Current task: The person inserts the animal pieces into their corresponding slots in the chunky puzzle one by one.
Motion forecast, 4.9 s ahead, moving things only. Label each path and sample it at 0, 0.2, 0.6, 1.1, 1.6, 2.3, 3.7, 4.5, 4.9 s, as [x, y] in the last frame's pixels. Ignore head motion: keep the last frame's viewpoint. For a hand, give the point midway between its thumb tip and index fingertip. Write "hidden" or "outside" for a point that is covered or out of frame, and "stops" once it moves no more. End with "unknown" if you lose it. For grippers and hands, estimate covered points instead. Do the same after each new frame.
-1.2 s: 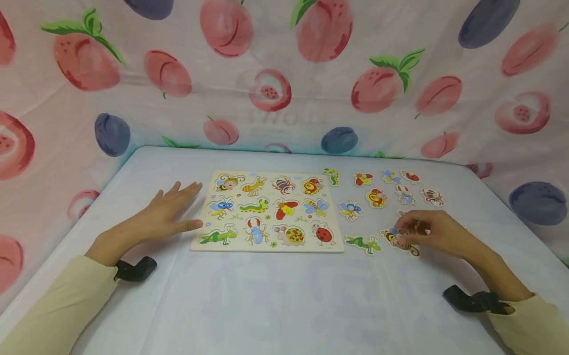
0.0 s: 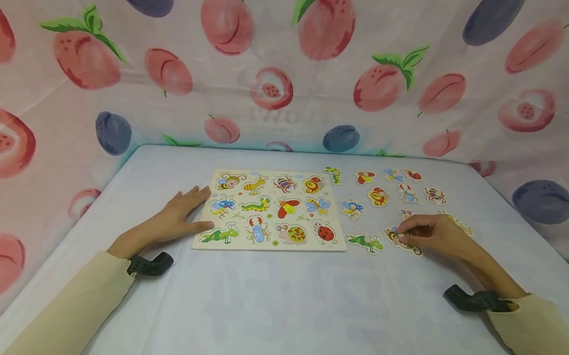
striped bee puzzle piece: [403, 241] [403, 240] [403, 235] [394, 221] [371, 209] [343, 197] [298, 178] [270, 178] [256, 179]
right hand: [400, 237] [400, 237] [400, 232] [391, 219] [370, 210] [343, 195] [299, 178] [270, 176] [255, 177]

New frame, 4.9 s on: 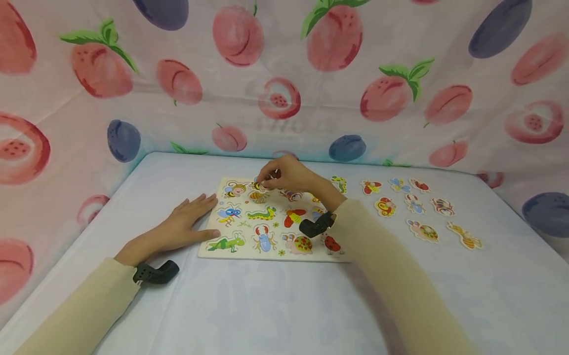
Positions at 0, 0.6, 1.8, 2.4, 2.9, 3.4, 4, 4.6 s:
striped bee puzzle piece: [262, 186] [245, 188] [233, 192] stops
right hand: [262, 184] [245, 185] [233, 192] [232, 190] [231, 188] stops

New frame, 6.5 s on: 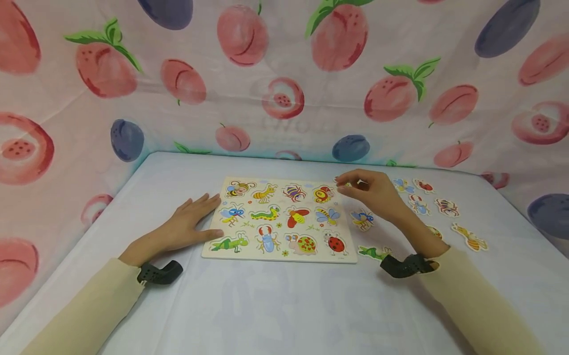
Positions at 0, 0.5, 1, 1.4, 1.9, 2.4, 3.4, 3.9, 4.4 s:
right hand: [339, 186] [382, 189] [415, 200] [434, 206] [464, 211] [469, 226] [465, 237] [462, 229] [463, 230]

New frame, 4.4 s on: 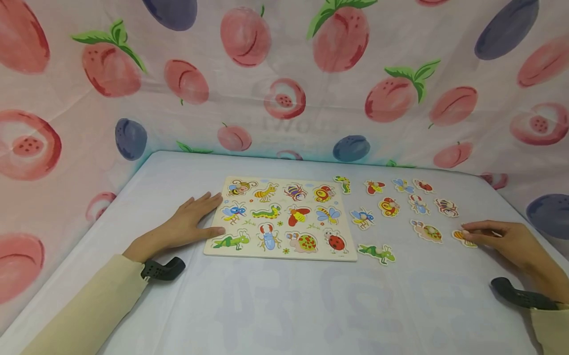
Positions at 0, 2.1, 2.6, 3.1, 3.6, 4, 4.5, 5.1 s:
orange ant puzzle piece: [468, 236] [440, 214] [424, 199] [403, 192] [379, 187] [364, 185] [342, 185] [321, 184]
right hand: [463, 230] [439, 211] [425, 194] [403, 187] [381, 184] [365, 182] [345, 182] [324, 180]

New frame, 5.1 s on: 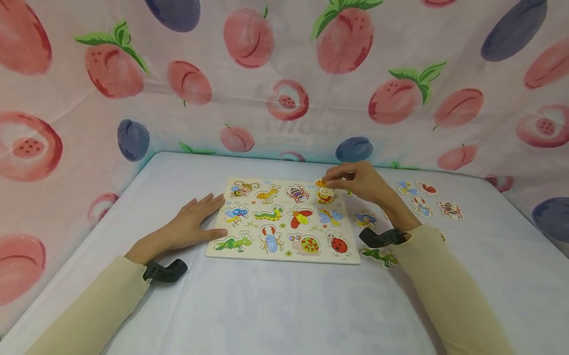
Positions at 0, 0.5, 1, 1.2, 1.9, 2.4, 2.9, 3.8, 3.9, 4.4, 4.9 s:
orange ant puzzle piece: [325, 187] [303, 188] [288, 188] [282, 189] [268, 193] [265, 195] stops
right hand: [327, 182] [305, 183] [291, 184] [284, 185] [270, 188] [267, 189] [266, 191] stops

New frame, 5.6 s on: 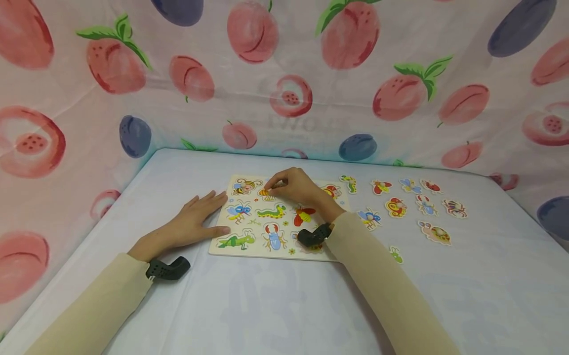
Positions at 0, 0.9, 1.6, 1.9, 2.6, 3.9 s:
right hand: [268, 191] [269, 186] [299, 169] [320, 167] [371, 172] [455, 194]

